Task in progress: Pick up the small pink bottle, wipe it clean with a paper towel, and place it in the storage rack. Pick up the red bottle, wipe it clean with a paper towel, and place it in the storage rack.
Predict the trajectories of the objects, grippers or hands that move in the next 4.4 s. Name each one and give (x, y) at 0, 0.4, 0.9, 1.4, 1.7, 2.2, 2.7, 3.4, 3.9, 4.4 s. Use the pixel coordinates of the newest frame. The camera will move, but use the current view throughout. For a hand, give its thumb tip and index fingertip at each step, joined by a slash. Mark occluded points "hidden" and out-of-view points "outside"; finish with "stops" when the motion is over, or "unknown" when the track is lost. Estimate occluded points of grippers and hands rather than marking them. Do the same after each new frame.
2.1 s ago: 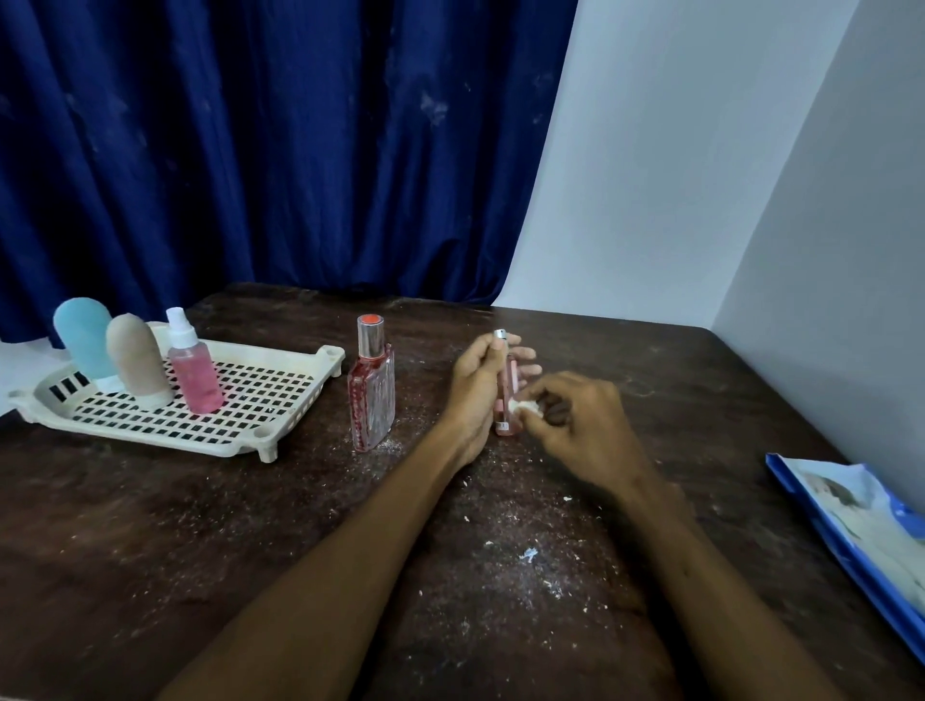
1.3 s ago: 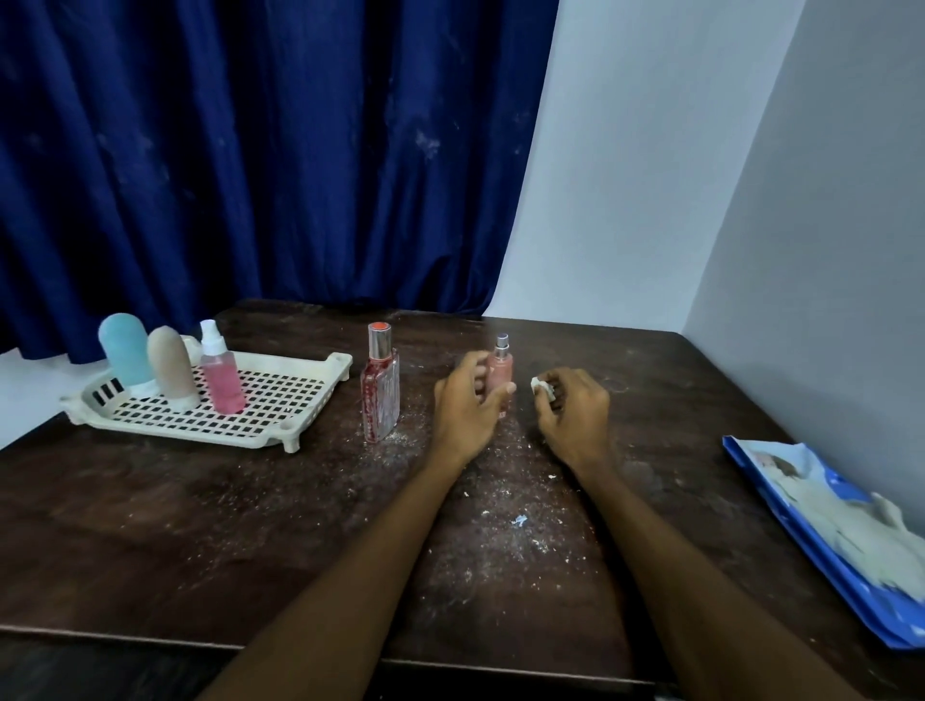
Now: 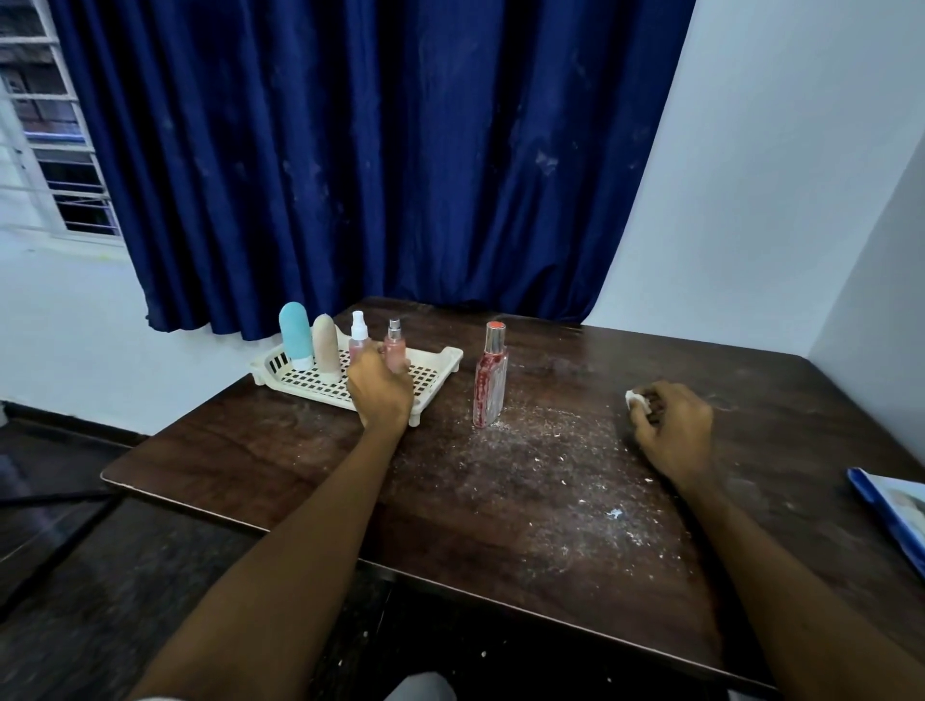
red flat glass perfume bottle: (490, 382) (490, 382) (490, 382) (503, 382) (575, 385) (585, 386) (586, 384) (587, 390) (591, 387) (598, 387)
crumpled white paper towel: (636, 400) (636, 401) (634, 399) (637, 395) (649, 390) (648, 360) (617, 354) (592, 362) (606, 357) (618, 360)
left hand: (400, 346)/(392, 356) (396, 336)/(387, 358) (451, 339)/(443, 323) (514, 329)/(513, 338) (573, 334)/(574, 338) (569, 336)/(579, 340) (571, 335)/(585, 338) (583, 330)/(596, 338) (590, 332)/(602, 337) (595, 332)/(606, 336)
right hand: (637, 403)/(641, 401) (639, 403)/(642, 400) (636, 402)/(639, 398) (637, 396)/(639, 394) (650, 387)/(651, 384) (652, 356)/(650, 341) (619, 357)/(617, 339) (597, 363)/(596, 346) (610, 360)/(606, 344) (624, 359)/(618, 346)

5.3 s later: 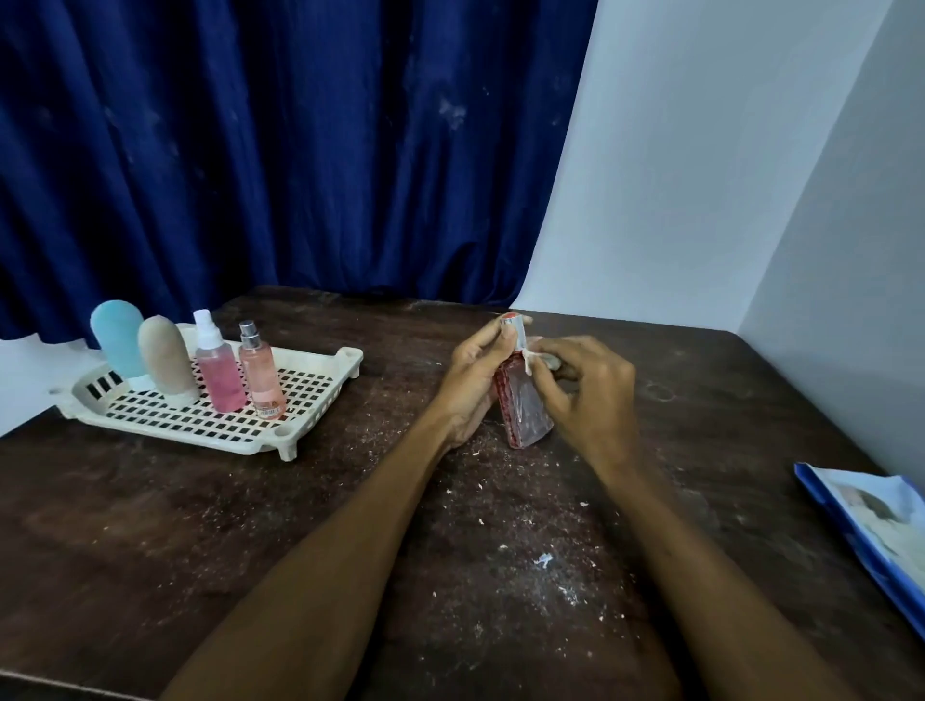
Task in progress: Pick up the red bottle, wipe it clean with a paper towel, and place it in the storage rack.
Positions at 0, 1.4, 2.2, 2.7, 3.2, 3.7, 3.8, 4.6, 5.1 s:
crumpled white paper towel: (538, 360) (561, 359) (551, 361) (540, 371) (516, 387) (510, 403) (519, 416) (520, 427) (533, 422)
left hand: (512, 329)/(531, 323) (500, 330)/(523, 331) (516, 330)/(536, 331) (503, 326)/(524, 329) (484, 326)/(505, 330) stops
right hand: (535, 360)/(534, 341) (564, 358)/(563, 346) (555, 364)/(554, 348) (539, 373)/(537, 359) (513, 396)/(509, 380) (500, 412)/(493, 395) (503, 425)/(497, 408) (504, 437)/(500, 427) (518, 431)/(518, 422)

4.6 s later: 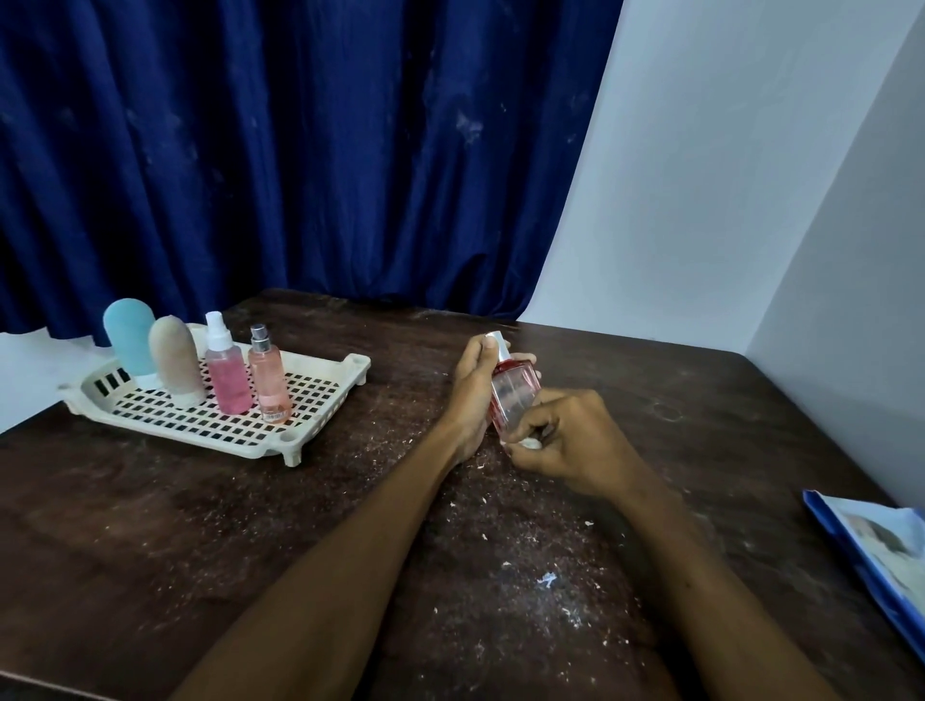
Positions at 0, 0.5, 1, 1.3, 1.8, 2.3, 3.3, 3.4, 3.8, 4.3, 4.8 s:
red flat glass perfume bottle: (515, 396) (517, 401) (519, 401) (521, 402) (521, 400) (533, 407) (524, 403) (520, 398) (493, 395) (490, 397) (503, 398)
crumpled white paper towel: (526, 442) (540, 438) (555, 429) (554, 404) (553, 399) (561, 379) (571, 402) (565, 402) (528, 402) (513, 414) (503, 391)
left hand: (492, 339)/(509, 347) (493, 339)/(509, 348) (495, 338)/(512, 343) (496, 338)/(514, 343) (498, 339)/(517, 347) (521, 342)/(539, 349) (520, 344)/(515, 323) (512, 341)/(511, 317) (477, 330)/(501, 324) (473, 323)/(500, 332) (492, 323)/(521, 334)
right hand: (509, 452)/(506, 441) (524, 446)/(524, 436) (547, 428)/(552, 426) (553, 401)/(551, 389) (552, 397)/(550, 382) (567, 372)/(567, 362) (574, 396)/(573, 393) (570, 399)/(567, 392) (531, 398)/(525, 386) (506, 417)/(499, 397) (510, 400)/(505, 377)

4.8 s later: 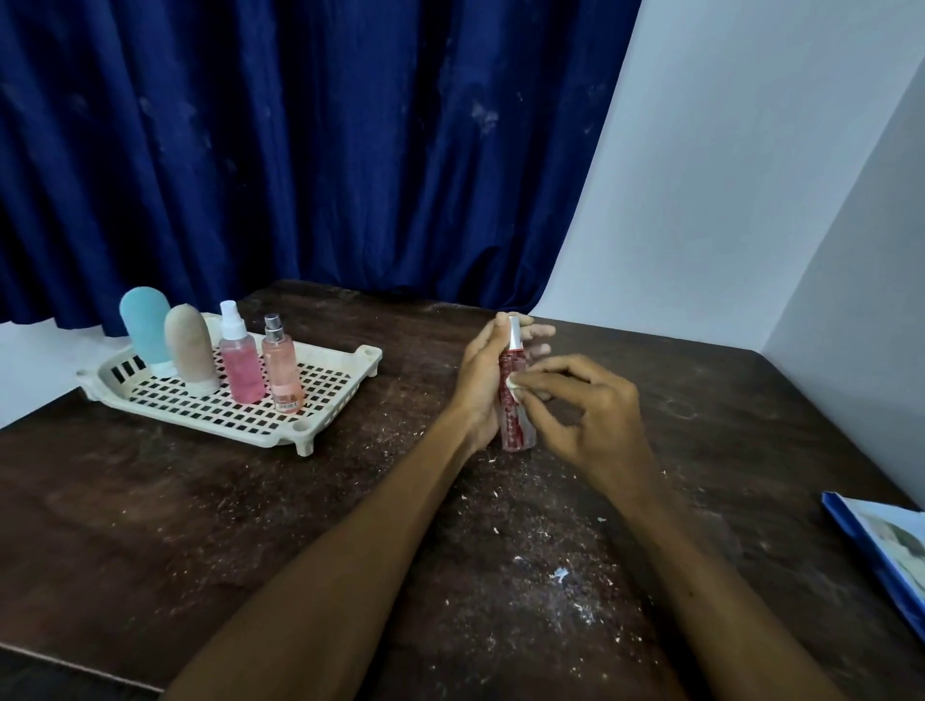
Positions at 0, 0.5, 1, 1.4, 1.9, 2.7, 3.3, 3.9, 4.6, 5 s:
crumpled white paper towel: (517, 384) (511, 417) (548, 384) (553, 381) (546, 393) (531, 407) (542, 418) (549, 402) (540, 440) (529, 446)
left hand: (506, 317)/(535, 327) (486, 318)/(526, 343) (511, 327)/(544, 354) (512, 326)/(539, 358) (496, 329)/(528, 354) (481, 333)/(532, 367) (493, 332)/(527, 361) (489, 329)/(530, 354) (482, 331)/(517, 359) (477, 334)/(512, 362)
right hand: (524, 394)/(520, 371) (511, 417)/(503, 398) (555, 383)/(548, 366) (555, 379)/(550, 362) (546, 395)/(538, 374) (524, 410)/(518, 392) (534, 424)/(529, 404) (544, 405)/(542, 387) (530, 447)/(530, 438) (518, 460)/(520, 448)

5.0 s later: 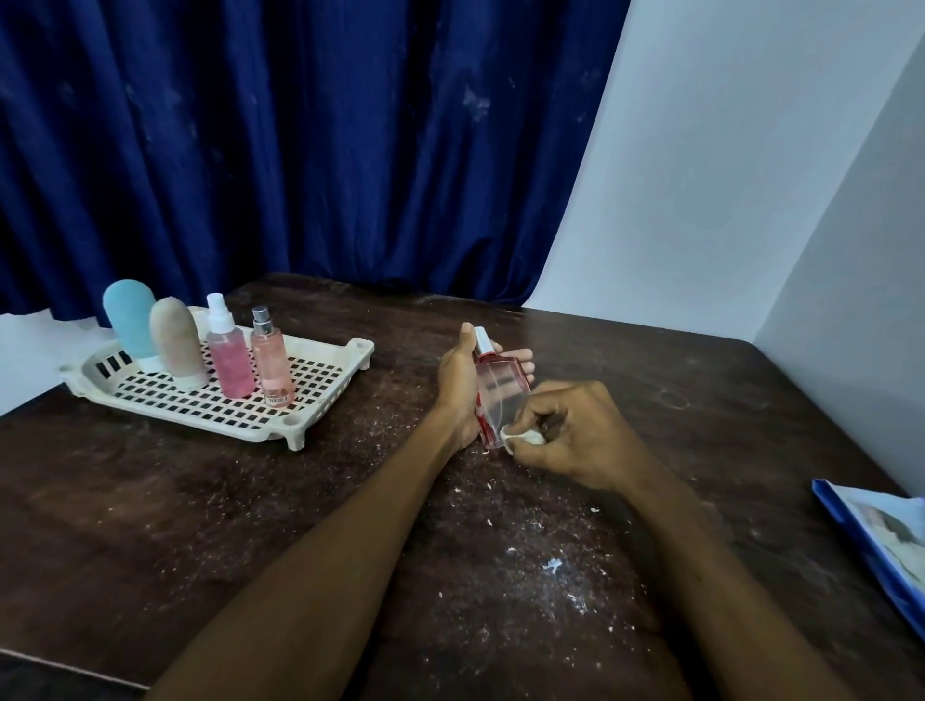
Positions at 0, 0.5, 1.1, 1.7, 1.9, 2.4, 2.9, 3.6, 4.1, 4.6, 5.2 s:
red flat glass perfume bottle: (500, 393) (502, 393) (504, 392) (518, 400) (512, 398) (494, 380) (481, 369) (479, 378) (480, 368) (449, 353) (294, 342)
crumpled white paper towel: (522, 438) (525, 435) (526, 435) (550, 380) (559, 411) (553, 389) (504, 411) (554, 383) (548, 391) (556, 399) (557, 401)
left hand: (470, 325)/(505, 353) (469, 327)/(501, 351) (478, 321)/(505, 349) (507, 319)/(526, 351) (495, 320)/(506, 346) (443, 319)/(497, 337) (419, 329)/(469, 333) (485, 300)/(495, 321) (508, 373)/(469, 338) (456, 382)/(431, 376) (307, 365)/(288, 379)
right hand: (511, 452)/(513, 440) (512, 450)/(514, 440) (511, 447)/(512, 437) (552, 381)/(552, 369) (544, 414)/(547, 405) (551, 389)/(554, 379) (500, 410)/(509, 405) (557, 379)/(563, 380) (551, 384)/(557, 386) (553, 394)/(562, 400) (555, 398)/(562, 403)

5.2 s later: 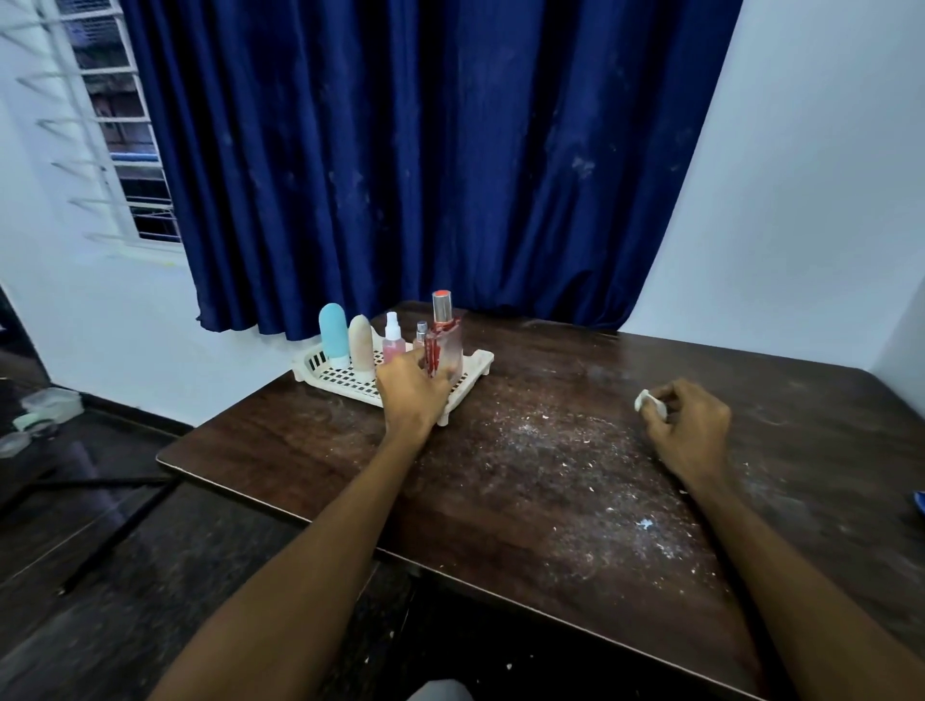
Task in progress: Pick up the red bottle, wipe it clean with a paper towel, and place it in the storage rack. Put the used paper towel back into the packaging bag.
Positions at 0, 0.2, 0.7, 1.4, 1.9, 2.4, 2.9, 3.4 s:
red flat glass perfume bottle: (444, 347) (445, 355) (443, 359) stops
crumpled white paper towel: (649, 403) (649, 401) (650, 402) (643, 406) (650, 422) (733, 448) outside outside
left hand: (454, 363)/(441, 373) (454, 373)/(441, 376) (454, 380)/(434, 377) (446, 386)/(425, 381) (604, 408)/(616, 399) (719, 443)/(730, 441) outside outside
right hand: (648, 401)/(654, 405) (647, 398)/(654, 402) (648, 397)/(654, 400) (641, 404)/(647, 404) (659, 417)/(654, 409) (742, 446)/(738, 439) outside outside

